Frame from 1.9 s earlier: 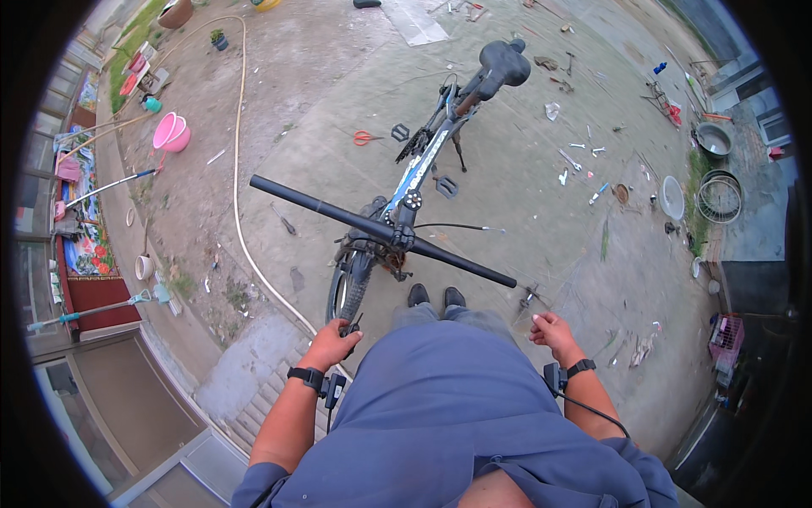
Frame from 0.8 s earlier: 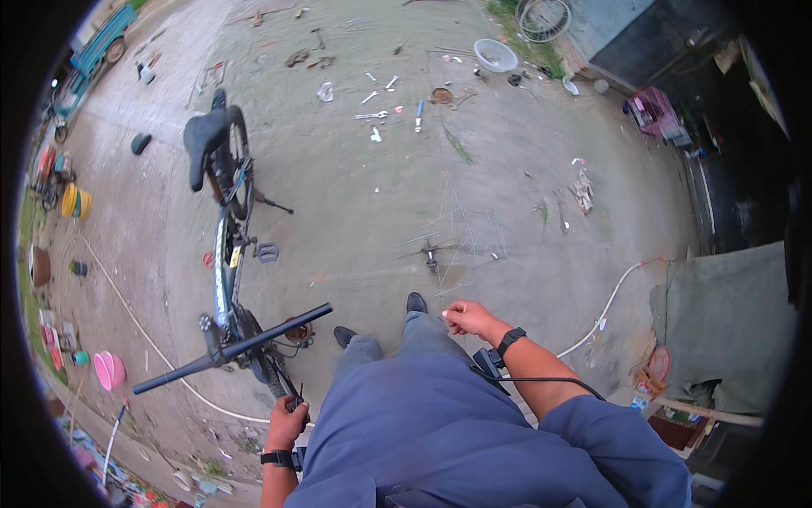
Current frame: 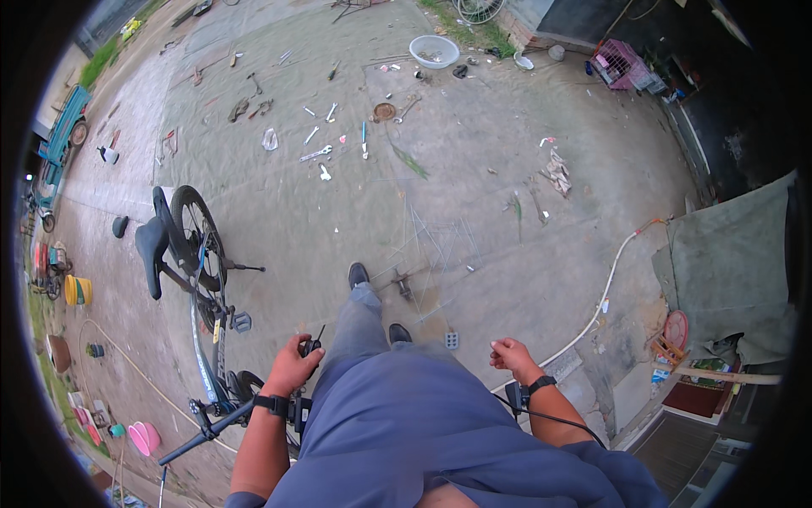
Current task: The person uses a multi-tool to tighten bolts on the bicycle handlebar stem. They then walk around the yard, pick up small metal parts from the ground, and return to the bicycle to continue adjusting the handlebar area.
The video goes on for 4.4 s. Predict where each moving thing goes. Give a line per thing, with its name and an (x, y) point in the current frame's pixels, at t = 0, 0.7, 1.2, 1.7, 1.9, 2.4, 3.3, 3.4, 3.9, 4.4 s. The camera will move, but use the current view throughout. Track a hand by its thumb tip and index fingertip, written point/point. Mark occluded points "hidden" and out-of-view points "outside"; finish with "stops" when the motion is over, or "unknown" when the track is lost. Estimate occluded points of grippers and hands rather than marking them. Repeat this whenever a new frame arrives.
black folding multi-tool: (308, 345) (280, 253) (301, 225) (371, 147) (377, 131) (398, 75) (435, 48) (440, 45) (441, 50) (443, 60)
left hand: (320, 353)/(307, 340) (288, 256)/(279, 252) (311, 224)/(300, 225) (384, 146)/(366, 150) (392, 128)/(372, 136) (407, 71)/(392, 80) (444, 45)/(431, 54) (450, 42)/(437, 51) (450, 47)/(438, 56) (451, 55)/(439, 66)
right hand: (492, 342)/(491, 346) (470, 237)/(470, 244) (494, 217)/(493, 225) (546, 166)/(544, 173) (546, 159)/(545, 166) (530, 96)/(530, 103) (518, 50)/(519, 56) stops

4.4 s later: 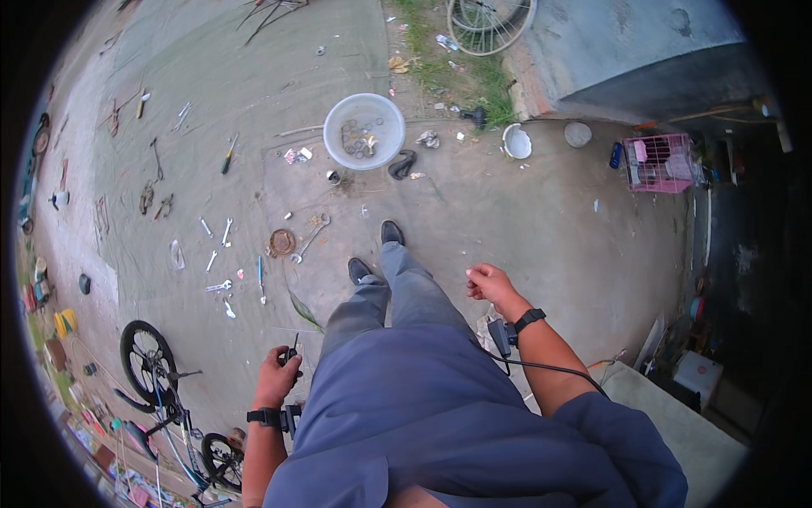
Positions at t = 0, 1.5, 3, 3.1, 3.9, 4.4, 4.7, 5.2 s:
black folding multi-tool: (288, 357) (298, 377) (267, 425) (259, 433) (237, 440) (276, 431) (290, 411) (289, 371)
left hand: (297, 357)/(288, 350) (307, 378)/(295, 370) (258, 430)/(257, 418) (253, 439)/(251, 427) (231, 448)/(233, 439) (262, 429)/(268, 421) (276, 408)/(284, 400) (280, 374)/(285, 363)
right hand: (466, 270)/(465, 274) (450, 252)/(452, 256) (257, 410)/(260, 395) (253, 432)/(260, 415) (235, 440)/(242, 431) (255, 383)/(263, 376) (273, 340)/(280, 334) (291, 302)/(292, 297)

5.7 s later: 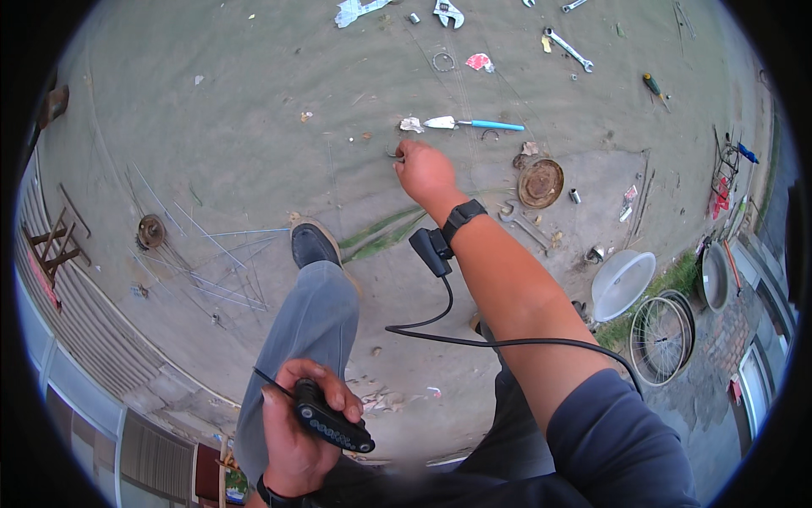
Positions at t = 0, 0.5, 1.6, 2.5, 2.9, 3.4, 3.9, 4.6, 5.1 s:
black folding multi-tool: (331, 423) (359, 422) (374, 419) (435, 400) (445, 390) (443, 392) (432, 400) (426, 405) (424, 405)
dark metal ring clip: (490, 135) (490, 135) (491, 137) (637, 317) hidden hidden hidden hidden hidden
small dark bolt: (395, 156) (443, 164) hidden hidden hidden hidden hidden hidden hidden
left hand: (252, 380)/(320, 376) (283, 388)/(347, 378) (327, 394)/(354, 373) (426, 359)/(434, 357) (446, 349)/(447, 349) (444, 356)/(444, 355) (434, 365)/(433, 363) (429, 371)/(428, 366) (428, 370)/(426, 366)
right hand: (399, 165)/(403, 156) (441, 166)/(448, 163) (472, 137)/(480, 142) (625, 314)/(627, 316) (631, 331)/(628, 330) (599, 314)/(601, 317) (550, 313)/(551, 314) (512, 329)/(515, 331) (510, 337)/(514, 340)

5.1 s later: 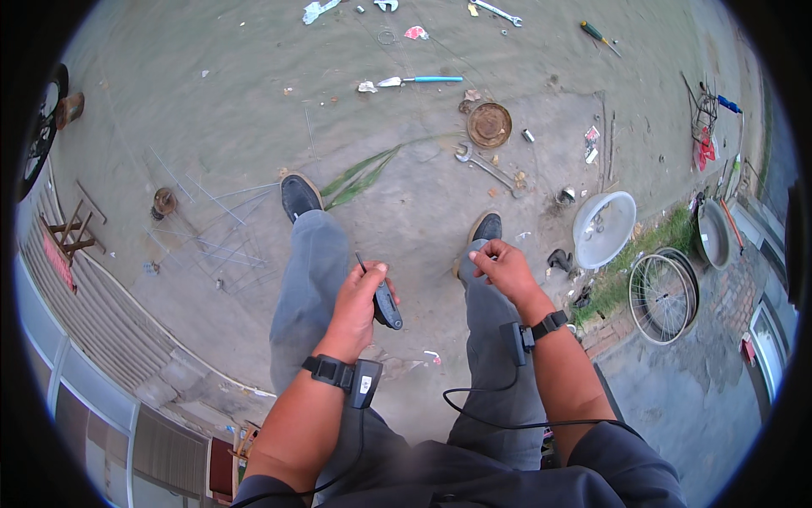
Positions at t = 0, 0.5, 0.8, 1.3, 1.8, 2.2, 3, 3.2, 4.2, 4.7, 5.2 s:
black folding multi-tool: (384, 305) (383, 306) (382, 306) (366, 306) (376, 288) (372, 284) (336, 291) (308, 285) (288, 284) (355, 296) (387, 296)
left hand: (382, 265)/(385, 269) (381, 267)/(384, 270) (379, 267)/(383, 270) (348, 263)/(362, 266) (360, 250)/(364, 254) (353, 246)/(359, 254) (320, 261)/(335, 263) (299, 267)/(317, 259) (275, 259)/(298, 261) (339, 255)/(351, 257) (385, 258)/(386, 264)
right hand: (472, 256)/(479, 262) (478, 254)/(480, 256) (484, 240)/(485, 243) (488, 180)/(488, 174) (477, 166)/(480, 166) (472, 159)/(477, 159) (392, 142)/(390, 139) (343, 118)/(346, 114) (316, 123)/(321, 116) (448, 181)/(447, 181) (630, 259)/(621, 259)

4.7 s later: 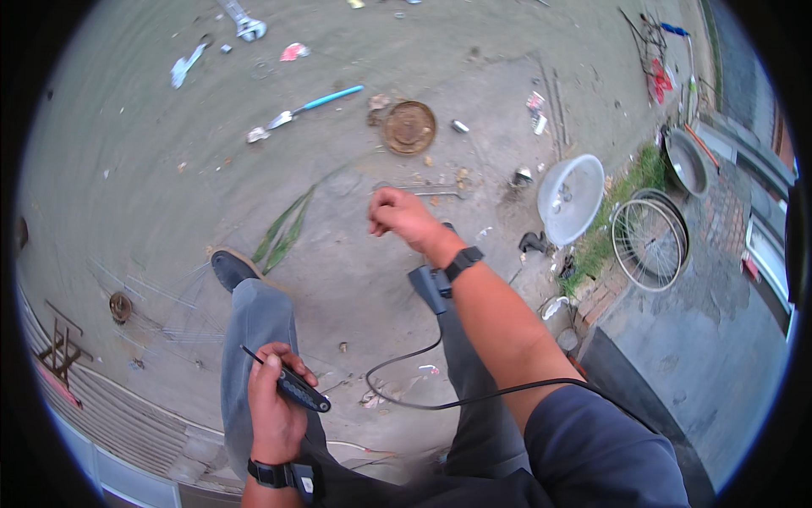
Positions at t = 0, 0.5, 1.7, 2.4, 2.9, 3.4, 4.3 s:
black folding multi-tool: (299, 389) (340, 365) (413, 474) (362, 499) (380, 506) outside outside
left hand: (268, 353)/(283, 347) (323, 330)/(329, 332) (396, 461)/(396, 453) (337, 494)/(343, 489) (353, 505)/(359, 498) outside/(338, 504) (194, 504)/(197, 497)
right hand: (374, 214)/(372, 214) (609, 228)/(598, 229) (571, 346)/(563, 340) (542, 376)/(536, 362) (556, 365)/(548, 347) (552, 362)/(544, 338) (226, 385)/(237, 369)

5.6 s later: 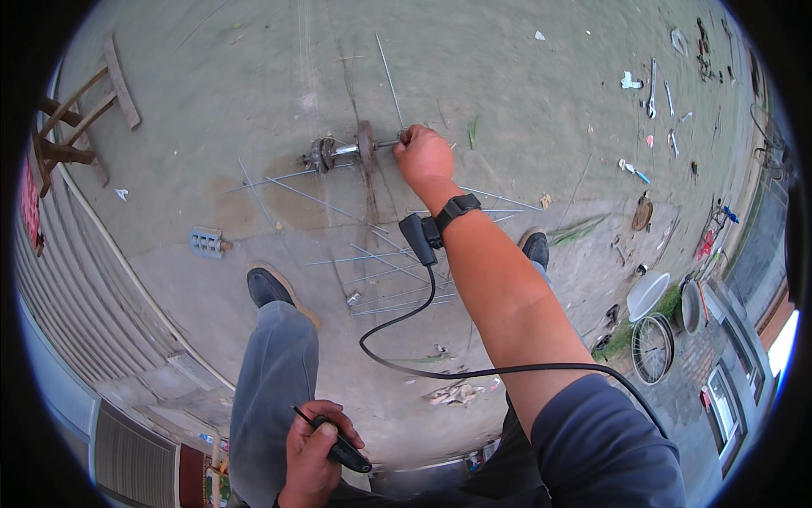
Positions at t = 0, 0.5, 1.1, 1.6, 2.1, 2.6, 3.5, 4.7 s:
black folding multi-tool: (341, 448) (372, 444) (372, 439) (366, 442) (358, 443) (358, 444) (355, 443) (550, 431)
small metal bearing ring: (405, 137) (443, 174) (457, 158) (446, 142) (430, 122) (435, 120) (399, 153) (660, 355)
left hand: (329, 426)/(333, 407) (363, 415)/(367, 403) (364, 412)/(368, 399) (356, 417)/(362, 403) (349, 420)/(351, 402) (348, 420)/(351, 404) (348, 422)/(350, 405) (579, 390)/(560, 388)
right hand: (397, 145)/(405, 140) (441, 175)/(438, 179) (461, 163)/(453, 155) (437, 141)/(436, 144) (422, 126)/(424, 121) (421, 130)/(425, 127) (399, 163)/(403, 157) (662, 355)/(663, 347)

